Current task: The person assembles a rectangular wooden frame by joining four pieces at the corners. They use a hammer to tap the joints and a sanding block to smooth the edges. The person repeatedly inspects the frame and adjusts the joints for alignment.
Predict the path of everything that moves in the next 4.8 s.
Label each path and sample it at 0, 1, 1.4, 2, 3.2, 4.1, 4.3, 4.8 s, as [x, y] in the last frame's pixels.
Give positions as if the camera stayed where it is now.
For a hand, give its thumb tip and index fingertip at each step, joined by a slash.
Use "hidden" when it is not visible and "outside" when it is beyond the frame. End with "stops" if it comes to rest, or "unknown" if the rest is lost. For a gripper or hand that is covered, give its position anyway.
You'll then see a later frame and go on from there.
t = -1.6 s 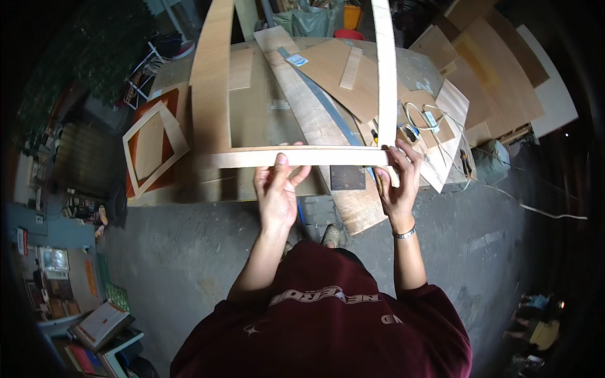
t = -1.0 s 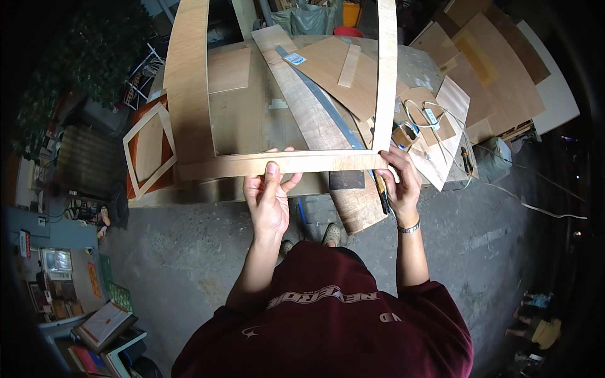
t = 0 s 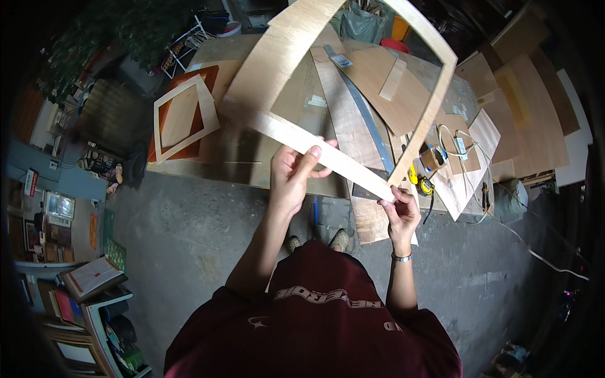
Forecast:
plywood frame with stepped edge: [345, 94] [315, 93] [308, 106] [302, 138] [302, 108] [361, 91] [368, 96] [370, 110]
left hand: [315, 146]/[321, 138] [344, 125]/[327, 106] [337, 143]/[331, 120] [335, 149]/[328, 133] [302, 139]/[301, 143] [285, 146]/[288, 138] [289, 151]/[292, 141] [290, 159]/[294, 149]
right hand: [380, 202]/[391, 189] [365, 205]/[363, 193] [363, 210]/[360, 199] [344, 195]/[350, 190] [319, 171]/[318, 162] [336, 200]/[335, 194] [340, 202]/[339, 198] [338, 206]/[336, 205]

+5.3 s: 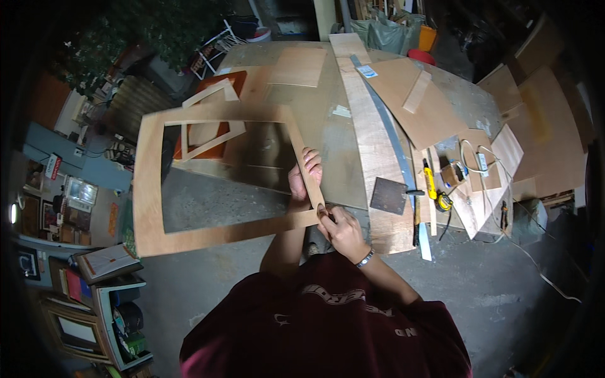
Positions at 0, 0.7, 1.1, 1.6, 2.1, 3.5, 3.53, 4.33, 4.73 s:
plywood frame with stepped edge: [225, 178] [203, 184] [210, 176] [334, 113] [347, 126] [365, 135] [366, 134] [387, 132] [397, 131]
left hand: [303, 159]/[302, 155] [287, 161]/[289, 161] [290, 162]/[294, 162] [294, 180]/[296, 171] [255, 162]/[243, 149] [269, 179]/[256, 161] stops
right hand: [321, 224]/[320, 209] [316, 231]/[315, 216] [319, 229]/[318, 213] [355, 206]/[352, 201] [371, 218]/[367, 212] [389, 232]/[385, 224] [390, 232]/[386, 223] [404, 238]/[403, 226] [407, 242]/[407, 232]

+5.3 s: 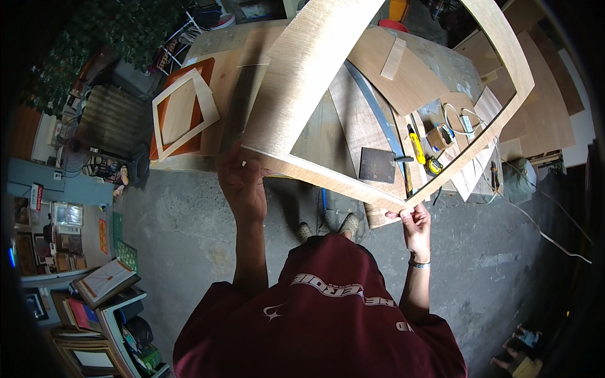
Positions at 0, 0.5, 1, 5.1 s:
plywood frame with stepped edge: [383, 94] [373, 101] [364, 108] [389, 116]
left hand: [252, 164]/[236, 142] [257, 159]/[244, 140] [258, 157]/[248, 139] unknown
right hand: [402, 210]/[400, 198] [391, 212]/[388, 202] [383, 215]/[379, 205] [380, 210]/[378, 203]

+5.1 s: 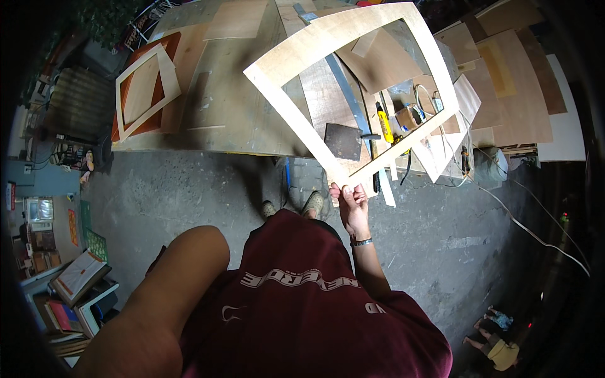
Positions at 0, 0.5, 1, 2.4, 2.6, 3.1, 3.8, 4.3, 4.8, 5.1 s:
plywood frame with stepped edge: [357, 90] [357, 89] [348, 84] [248, 95] [242, 93] [238, 85] stops
plain light plywood frame: [147, 91] [147, 91] [147, 91] [147, 91] [146, 90] [132, 83] [238, 74] [246, 94] stops
right hand: [344, 187]/[342, 180] [344, 187]/[342, 179] [344, 183]/[341, 175] [282, 155]/[280, 156] [277, 156]/[279, 158] [286, 151]/[295, 157] [294, 125]/[287, 127] [293, 130]/[298, 130] [274, 172]/[286, 161] [279, 170]/[283, 164]

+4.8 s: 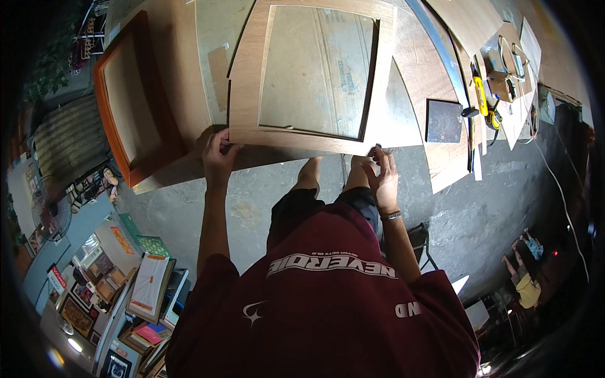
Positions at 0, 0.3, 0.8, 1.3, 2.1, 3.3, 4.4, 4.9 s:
plywood frame with stepped edge: [310, 76] [310, 74] [309, 73] [310, 74] [316, 73] outside [539, 222] [458, 44]
plain light plywood frame: [312, 72] [312, 71] [311, 70] [313, 71] [316, 71] outside [526, 204] [450, 36]
left hand: [241, 143]/[231, 129] [239, 142]/[231, 130] [234, 140]/[231, 130] [233, 141]/[230, 133] [231, 160]/[227, 142] [158, 185]/[118, 151] [345, 323]/[365, 348] [188, 91]/[174, 58]
right hand: [365, 162]/[377, 146] [370, 157]/[373, 149] [372, 159]/[375, 151] [372, 158]/[375, 152] [380, 157]/[376, 149] [404, 128]/[405, 115] [388, 138]/[397, 113] [403, 158]/[417, 136]

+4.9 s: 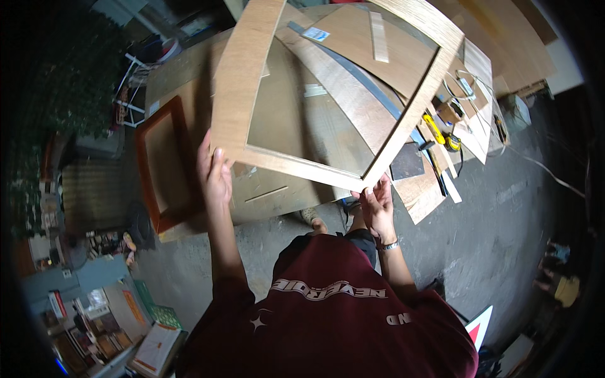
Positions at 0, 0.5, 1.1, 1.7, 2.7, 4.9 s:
plywood frame with stepped edge: [336, 93] [347, 100] [357, 99] [323, 103] [285, 113] [291, 156]
plain light plywood frame: [337, 91] [346, 98] [356, 97] [322, 102] [288, 111] [210, 135]
left hand: [218, 150]/[210, 130] [216, 103]/[218, 85] [215, 105]/[215, 85] [213, 106]/[215, 86] [227, 59]/[219, 50] [281, 202]/[279, 194]
right hand: [365, 190]/[373, 171] [320, 224]/[348, 195] [322, 223]/[342, 201] [334, 208]/[351, 180] [329, 201]/[320, 179] [266, 151]/[267, 142]

